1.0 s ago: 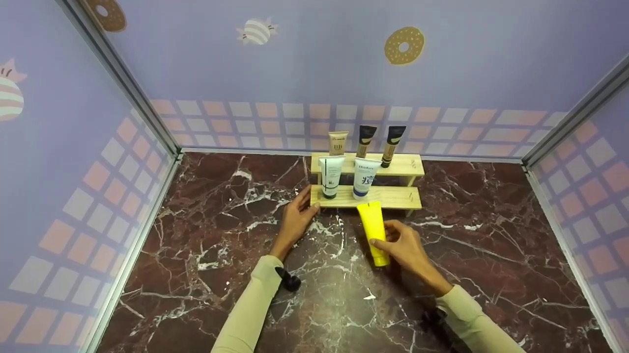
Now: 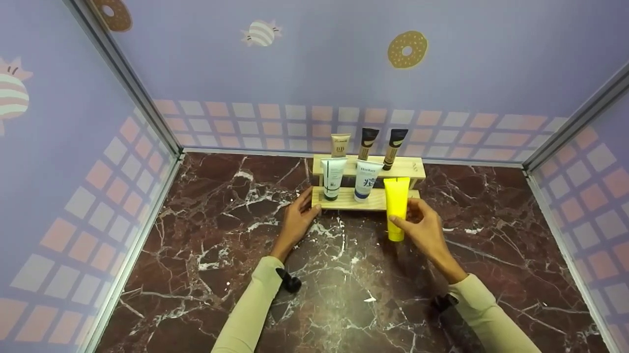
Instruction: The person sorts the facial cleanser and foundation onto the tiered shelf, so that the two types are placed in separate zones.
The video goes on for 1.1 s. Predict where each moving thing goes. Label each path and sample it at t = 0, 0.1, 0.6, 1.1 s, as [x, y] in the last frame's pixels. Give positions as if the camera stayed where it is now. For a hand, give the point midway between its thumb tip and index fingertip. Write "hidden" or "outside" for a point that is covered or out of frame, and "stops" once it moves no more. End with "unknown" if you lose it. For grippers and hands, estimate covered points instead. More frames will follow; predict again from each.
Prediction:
yellow facial cleanser tube: [396, 208] [397, 207] [402, 197] [403, 189]
right hand: [392, 207] [393, 205] [398, 195] [399, 187]

